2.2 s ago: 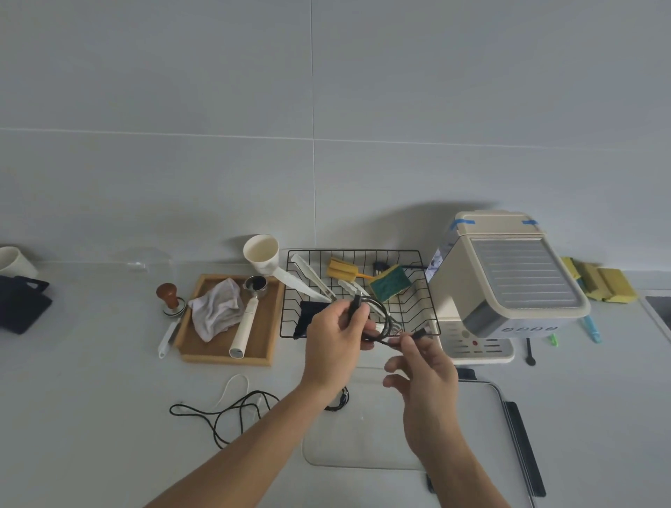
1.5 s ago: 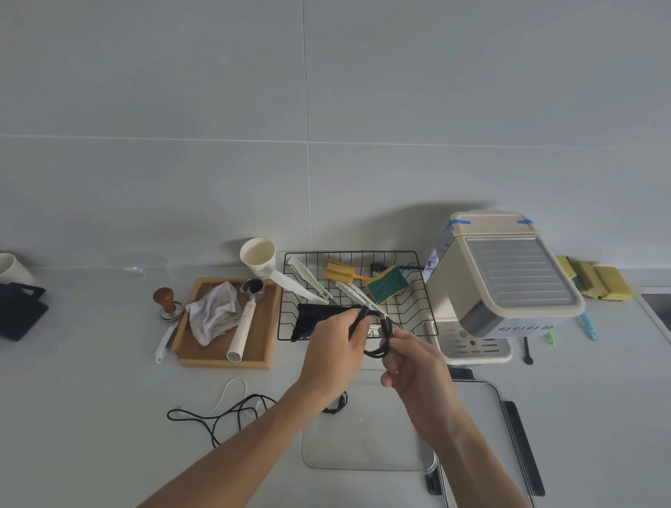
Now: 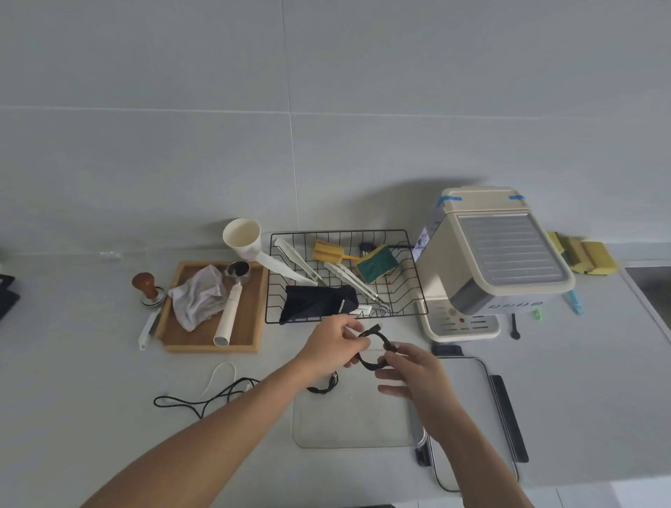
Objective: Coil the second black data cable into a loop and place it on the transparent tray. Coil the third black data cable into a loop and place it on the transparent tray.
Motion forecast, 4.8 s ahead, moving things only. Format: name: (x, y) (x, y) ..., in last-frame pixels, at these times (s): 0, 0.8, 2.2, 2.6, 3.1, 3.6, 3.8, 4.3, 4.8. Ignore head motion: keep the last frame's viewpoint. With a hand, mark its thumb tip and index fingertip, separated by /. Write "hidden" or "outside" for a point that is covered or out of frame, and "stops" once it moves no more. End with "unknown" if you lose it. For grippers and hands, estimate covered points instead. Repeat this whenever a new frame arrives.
short black data cable: (373, 349) (377, 377) (373, 383) stops
long black data cable: (208, 399) (208, 399) (223, 416) (219, 408) (186, 363) (206, 360) (236, 360) (261, 379) (240, 309)
left hand: (367, 339)/(365, 329) (357, 388)/(368, 391) (208, 436)/(203, 410) (184, 409)/(186, 416) (154, 379)/(164, 375) (196, 245)/(221, 239) (221, 247)/(252, 260) (260, 252)/(303, 263) (199, 217)/(267, 238)
right hand: (387, 358)/(382, 353) (386, 389)/(386, 391) (252, 402)/(254, 393) (227, 373)/(228, 390) (206, 263)/(174, 274) (196, 255)/(198, 281) (220, 277)/(222, 305) (248, 299)/(236, 330) (272, 296)/(295, 305)

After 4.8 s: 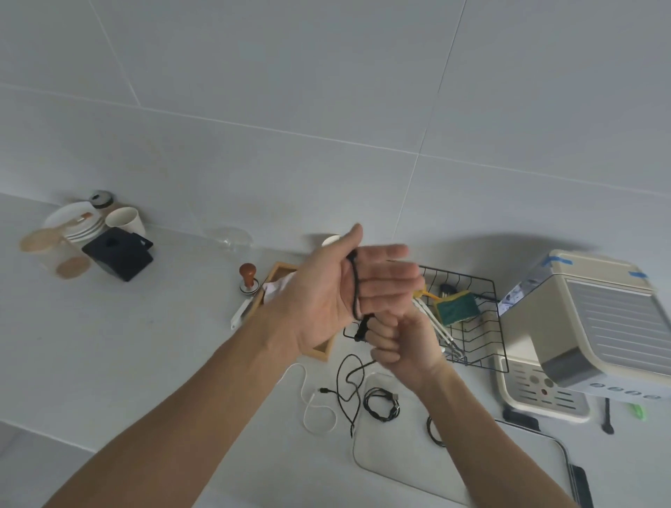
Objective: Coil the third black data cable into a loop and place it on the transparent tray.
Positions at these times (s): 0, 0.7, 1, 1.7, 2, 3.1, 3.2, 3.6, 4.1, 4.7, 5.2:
long black data cable: (356, 314) (348, 282) (355, 276) (355, 292) (360, 254) (379, 275) (383, 282) (391, 340) (398, 297) (417, 312) (447, 338)
left hand: (362, 230)/(414, 259) (331, 227)/(361, 237) (352, 215)/(387, 219) (359, 249)/(386, 270) (354, 203)/(377, 210) (381, 231)/(407, 240) (391, 242)/(420, 251) (399, 298)/(425, 323) (384, 258)/(411, 264) (409, 275)/(429, 283) (435, 293)/(444, 312)
right hand: (381, 310)/(399, 324) (359, 298)/(368, 347) (372, 317)/(407, 333) (375, 259)/(374, 277) (374, 292)/(386, 338) (389, 321)/(402, 369) (396, 328)/(417, 372) (405, 296)/(416, 319) (410, 368)/(397, 371) (490, 370)/(454, 338) (481, 313)/(472, 339)

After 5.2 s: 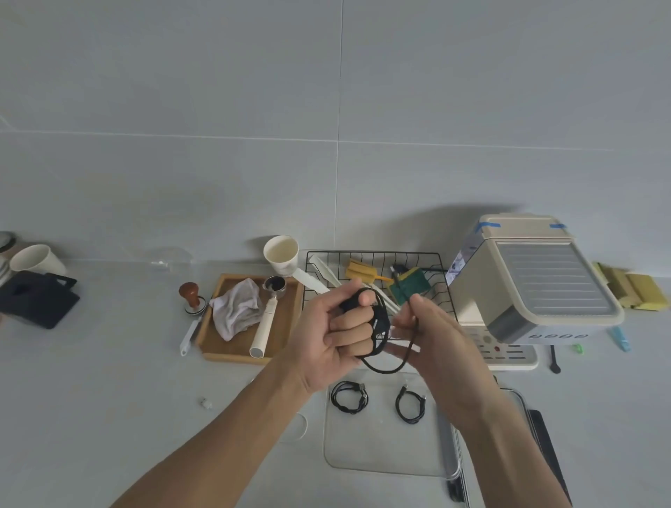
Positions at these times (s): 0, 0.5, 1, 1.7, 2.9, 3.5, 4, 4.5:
long black data cable: (380, 329) (372, 325) (366, 319) (383, 329) (379, 341) (389, 343) (391, 345) (381, 340)
left hand: (364, 285)/(372, 303) (358, 280)/(356, 308) (346, 270)/(347, 302) (375, 287)/(379, 310) (373, 309)/(371, 328) (395, 305)/(396, 334) (381, 308)/(380, 337) (378, 294)/(371, 325)
right hand: (411, 296)/(405, 324) (399, 302)/(401, 326) (401, 290)/(405, 312) (381, 350)/(362, 340) (417, 299)/(404, 315) (410, 312)/(406, 324) (408, 328)/(417, 333) (384, 340)/(364, 337)

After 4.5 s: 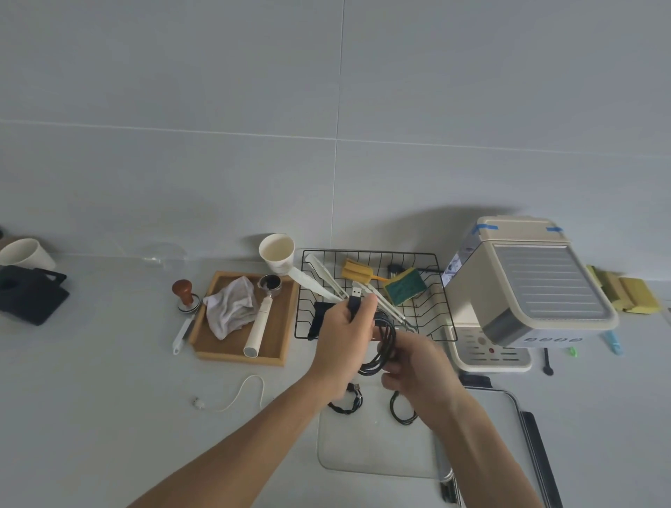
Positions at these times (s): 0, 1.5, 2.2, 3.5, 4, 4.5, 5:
long black data cable: (377, 344) (376, 355) (376, 364) (372, 357) (378, 358) (374, 362) (360, 408)
left hand: (376, 297)/(368, 329) (372, 319)/(369, 347) (391, 348)/(380, 344) (380, 334)/(378, 343) (373, 323)/(377, 328) (367, 333)/(376, 341) (357, 399)/(355, 405)
right hand: (381, 343)/(361, 340) (411, 312)/(393, 324) (394, 330)/(379, 343) (389, 350)/(378, 351) (392, 353)/(381, 362) (387, 356)/(379, 363) (388, 419)/(388, 426)

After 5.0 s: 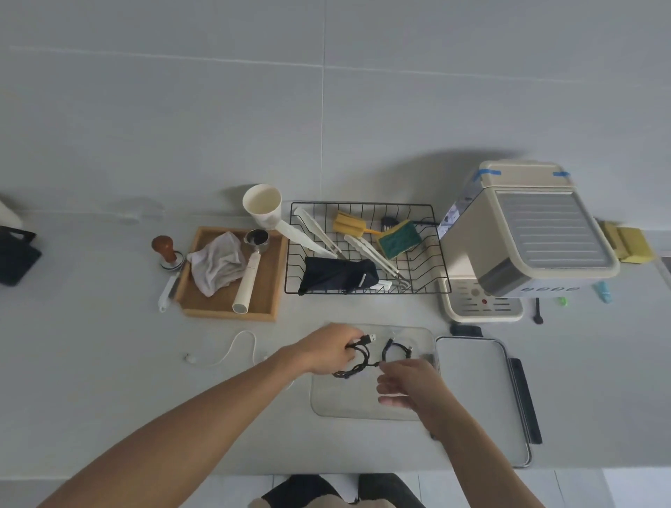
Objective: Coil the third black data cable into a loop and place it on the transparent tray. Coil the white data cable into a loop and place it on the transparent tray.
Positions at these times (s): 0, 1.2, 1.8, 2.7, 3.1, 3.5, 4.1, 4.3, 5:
long black data cable: (352, 358) (346, 399) (339, 392) stops
white data cable: (239, 346) (239, 346) (239, 346) (181, 344) (162, 336) (207, 260) (423, 245) (476, 239) (422, 290)
left hand: (349, 350)/(347, 355) (330, 378)/(339, 373) (269, 326)/(277, 324) (197, 352)/(202, 369) (232, 300)/(231, 311) (302, 231)/(310, 251) (400, 207)/(433, 220) (412, 186)/(449, 188) (399, 252)/(423, 278)
right hand: (380, 368)/(380, 375) (360, 380)/(366, 384) (351, 326)/(355, 340) (260, 367)/(254, 354) (260, 328)/(268, 307) (285, 270)/(279, 293) (387, 269)/(369, 298) (414, 271)/(409, 297) (408, 237)/(424, 267)

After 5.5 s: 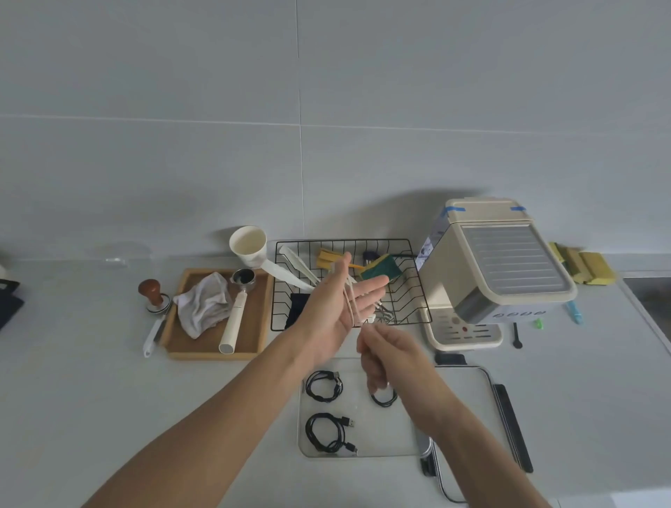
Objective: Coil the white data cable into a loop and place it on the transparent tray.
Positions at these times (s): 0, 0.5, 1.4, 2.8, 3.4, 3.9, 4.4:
white data cable: (352, 302) (371, 342) (386, 317) (376, 319) (368, 326) (373, 337) (378, 368)
left hand: (342, 259)/(350, 252) (387, 303)/(413, 326) (380, 286)/(378, 306) (358, 285)/(373, 315) (358, 295)/(360, 328) (376, 319)/(366, 346) (371, 340)/(365, 369)
right hand: (365, 326)/(362, 356) (383, 326)/(401, 339) (396, 338)/(394, 343) (388, 341)/(378, 338) (377, 337)/(359, 333) (382, 332)/(386, 335) (401, 360)/(390, 361)

